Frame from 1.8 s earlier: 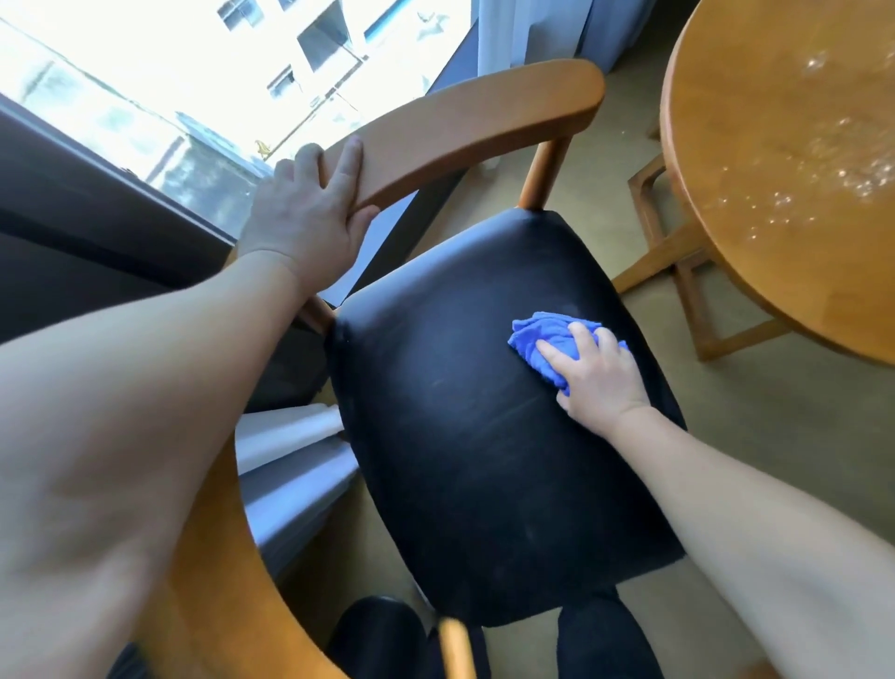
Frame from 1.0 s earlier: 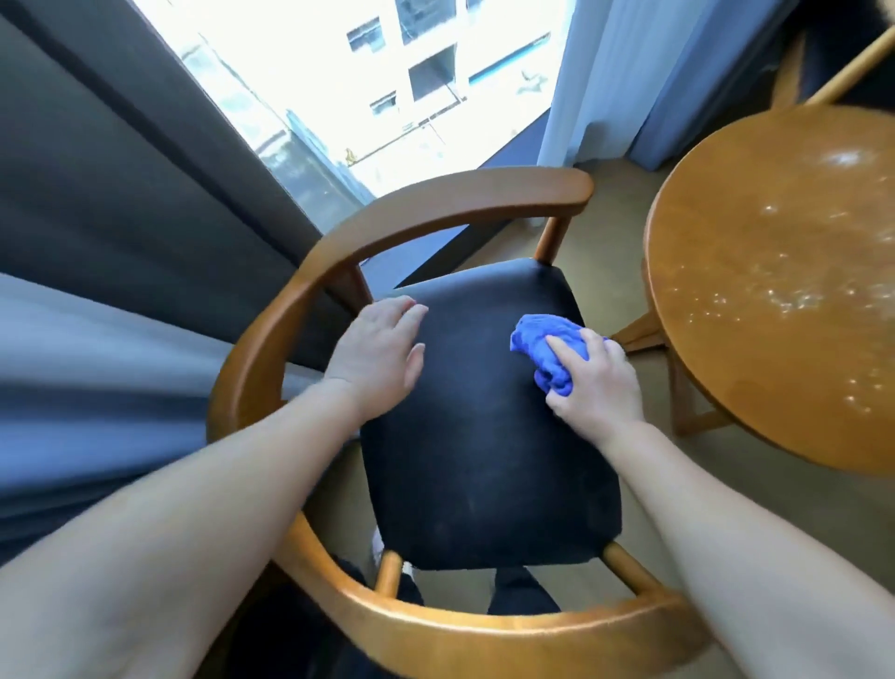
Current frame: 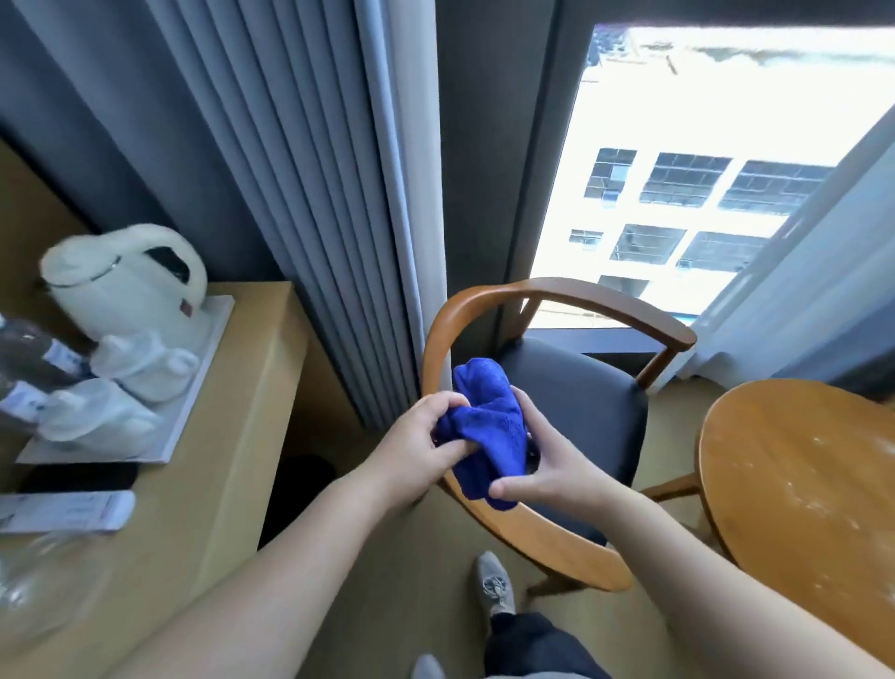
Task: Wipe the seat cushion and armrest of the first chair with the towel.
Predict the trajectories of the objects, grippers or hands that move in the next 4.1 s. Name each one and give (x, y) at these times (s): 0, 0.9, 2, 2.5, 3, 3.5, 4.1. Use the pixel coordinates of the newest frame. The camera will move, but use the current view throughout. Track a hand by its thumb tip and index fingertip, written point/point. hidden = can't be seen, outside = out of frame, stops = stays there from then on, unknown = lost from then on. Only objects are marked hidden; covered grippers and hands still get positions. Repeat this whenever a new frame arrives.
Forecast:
blue towel: (487, 431) (658, 578) (561, 543) (538, 539) (507, 521) (462, 480) (463, 478)
left hand: (482, 440)/(481, 411) (640, 576)/(630, 560) (513, 507)/(491, 495) (485, 566)/(478, 552) (456, 578)/(453, 561) (422, 552)/(421, 538) (419, 530)/(417, 516)
right hand: (483, 488)/(489, 390) (682, 510)/(649, 506) (539, 460)/(527, 446) (566, 594)/(535, 519) (516, 566)/(499, 495) (449, 513)/(451, 446) (481, 510)/(436, 456)

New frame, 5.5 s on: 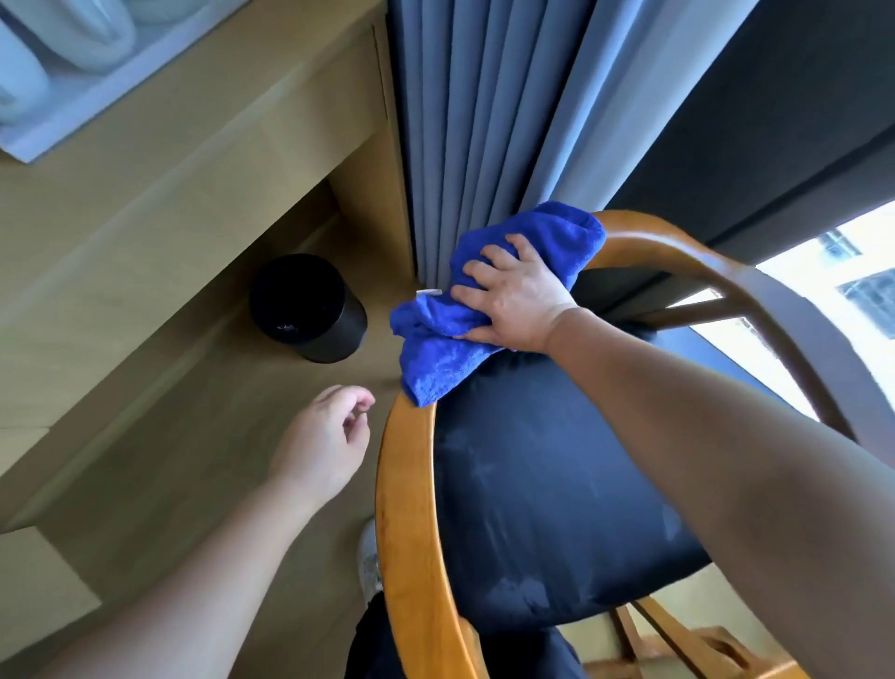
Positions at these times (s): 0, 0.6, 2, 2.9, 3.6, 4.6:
blue towel: (496, 287) (547, 252) (749, 299) (837, 403) (867, 506) outside
left hand: (359, 416)/(372, 402) (433, 388)/(436, 370) (482, 315)/(472, 271) (590, 431)/(607, 398) (643, 481)/(665, 452) outside/(854, 609)
right hand: (466, 336)/(463, 291) (517, 280)/(522, 232) (756, 322)/(774, 289) (831, 431)/(882, 384) (884, 569)/outside outside/(858, 617)

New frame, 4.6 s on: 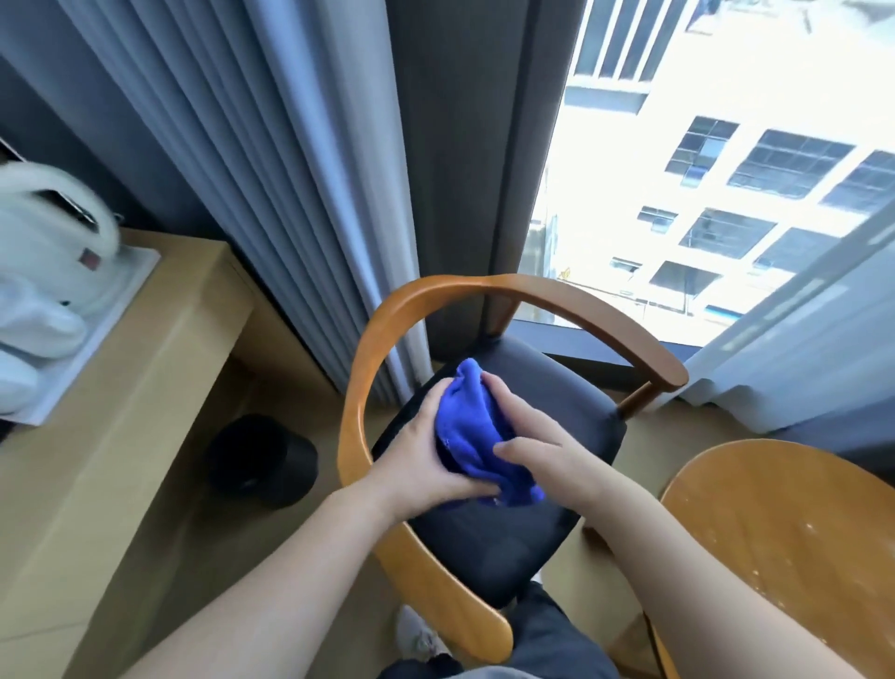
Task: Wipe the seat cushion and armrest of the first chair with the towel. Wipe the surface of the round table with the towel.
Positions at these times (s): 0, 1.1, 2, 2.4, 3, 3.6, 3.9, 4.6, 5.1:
blue towel: (478, 437) (465, 340) (381, 366) (447, 305) (372, 403) (452, 465) (609, 624) outside outside
left hand: (503, 489)/(466, 371) (373, 428)/(363, 380) (363, 476)/(352, 403) (367, 478)/(351, 402) (363, 473)/(347, 410) (429, 528)/(432, 436) (571, 666)/(624, 600) outside outside
right hand: (491, 454)/(473, 374) (460, 354)/(467, 327) (381, 386)/(394, 350) (438, 314)/(467, 295) (374, 421)/(384, 385) (443, 472)/(448, 433) outside/(636, 558) outside outside

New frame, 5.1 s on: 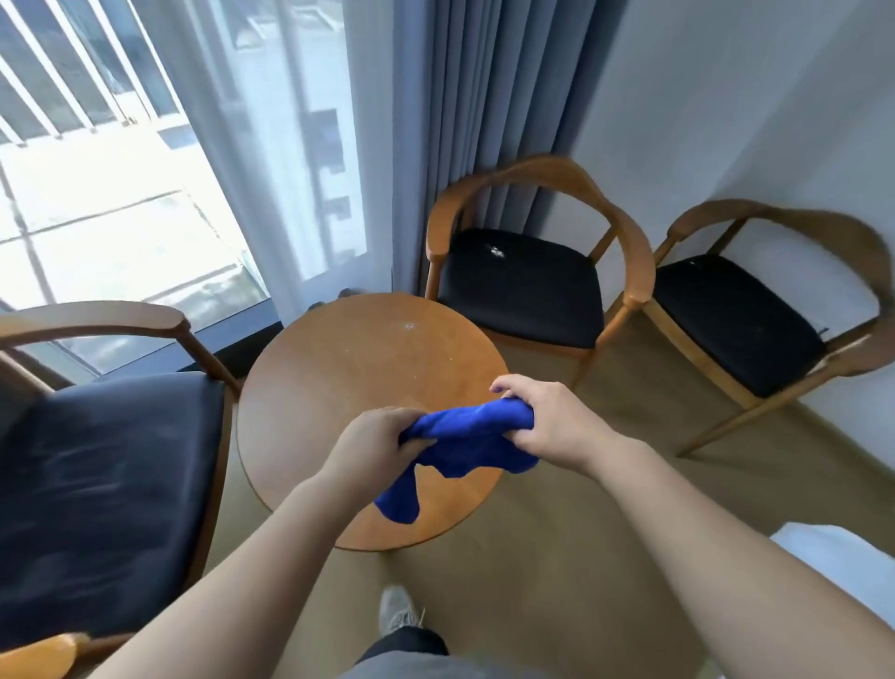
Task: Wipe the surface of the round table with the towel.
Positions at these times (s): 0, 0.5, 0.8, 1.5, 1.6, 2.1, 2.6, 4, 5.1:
blue towel: (456, 442) (488, 373) (552, 324) (567, 356) (558, 377) (483, 361) (464, 388) (403, 361) (470, 473)
left hand: (422, 440)/(433, 440) (458, 379)/(457, 385) (546, 356)/(520, 326) (557, 348)/(549, 303) (543, 366)/(534, 329) (470, 363)/(456, 356) (481, 448)/(461, 441) (451, 506)/(388, 499) (418, 532)/(380, 507)
right hand: (512, 432)/(487, 394) (521, 343)/(508, 319) (534, 285)/(523, 271) (569, 378)/(529, 324) (555, 383)/(524, 348) (486, 359)/(471, 354) (495, 404)/(479, 400) (387, 382)/(376, 361) (467, 510)/(447, 496)

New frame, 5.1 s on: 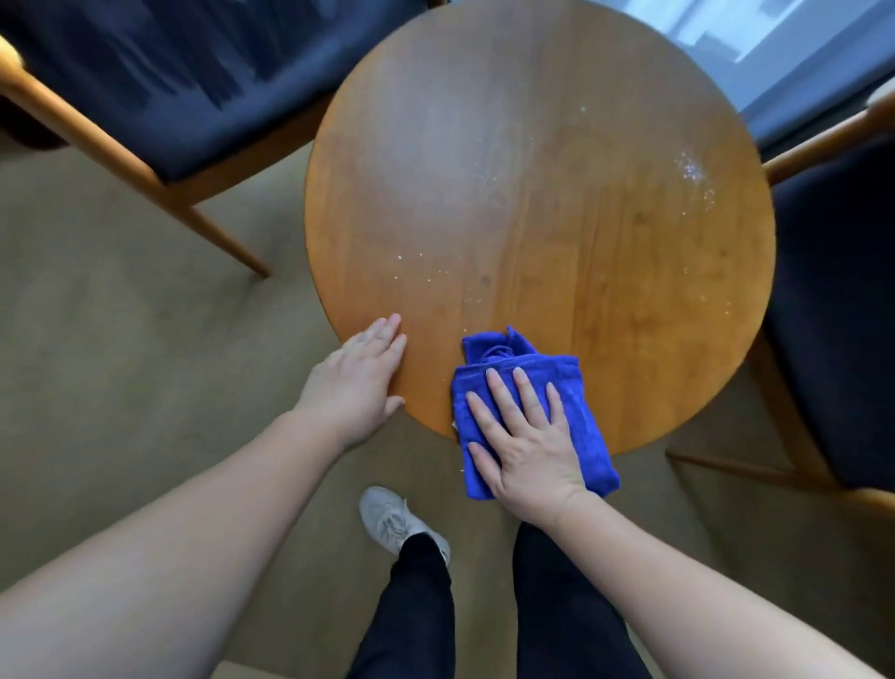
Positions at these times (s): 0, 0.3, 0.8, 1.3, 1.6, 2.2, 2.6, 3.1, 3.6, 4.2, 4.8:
blue towel: (529, 417) (519, 389) (523, 189) (520, 186) (520, 342) (499, 406) (438, 352) (372, 260) (350, 133) (434, 168) (458, 339)
left hand: (406, 392)/(403, 320) (361, 386)/(392, 317) (359, 388)/(388, 317) (361, 391)/(388, 320) (358, 384)/(392, 317) (334, 381)/(374, 321) (296, 371)/(331, 318) (241, 372)/(273, 322) (314, 337)/(331, 287) (388, 318)/(352, 247) (363, 280)/(360, 249)
right hand: (476, 443)/(478, 401) (466, 409)/(461, 366) (473, 205)/(473, 165) (468, 209)/(470, 172) (469, 354)/(472, 318) (437, 456)/(476, 370) (375, 384)/(422, 308) (314, 291)/(353, 217) (291, 155)/(322, 89) (393, 195)/(412, 135) (411, 367)/(434, 306)

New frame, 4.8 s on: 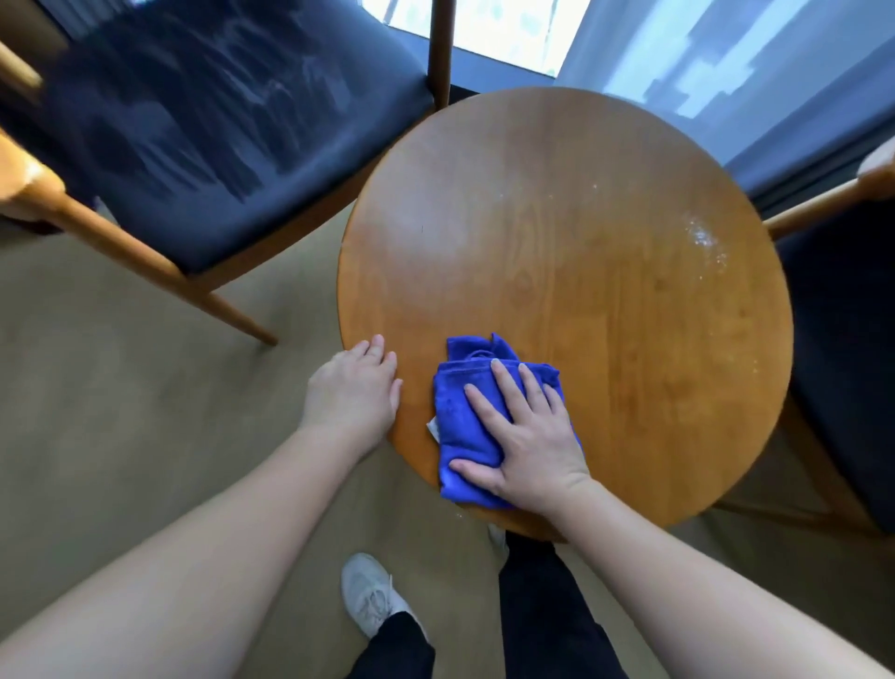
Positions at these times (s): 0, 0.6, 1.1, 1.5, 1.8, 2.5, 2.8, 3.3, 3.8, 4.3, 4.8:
blue towel: (501, 423) (486, 218) (450, 165) (573, 189) (580, 190) (431, 148) (449, 138) (627, 141) (635, 182) (704, 238) (792, 381)
left hand: (401, 370)/(393, 336) (423, 305)/(392, 264) (404, 291)/(385, 267) (434, 296)/(402, 268) (496, 309)/(445, 231) (488, 299)/(451, 243) (497, 308)/(446, 235) (502, 305)/(447, 227) (523, 306)/(504, 212) (551, 318)/(542, 223) (552, 319)/(546, 224)
right hand: (456, 457)/(472, 389) (439, 234)/(458, 181) (404, 176)/(420, 129) (536, 189)/(561, 150) (539, 191)/(566, 150) (372, 154)/(402, 109) (397, 137)/(418, 101) (581, 129)/(614, 102) (584, 172)/(618, 144) (654, 227)/(681, 202) (773, 350)/(813, 355)

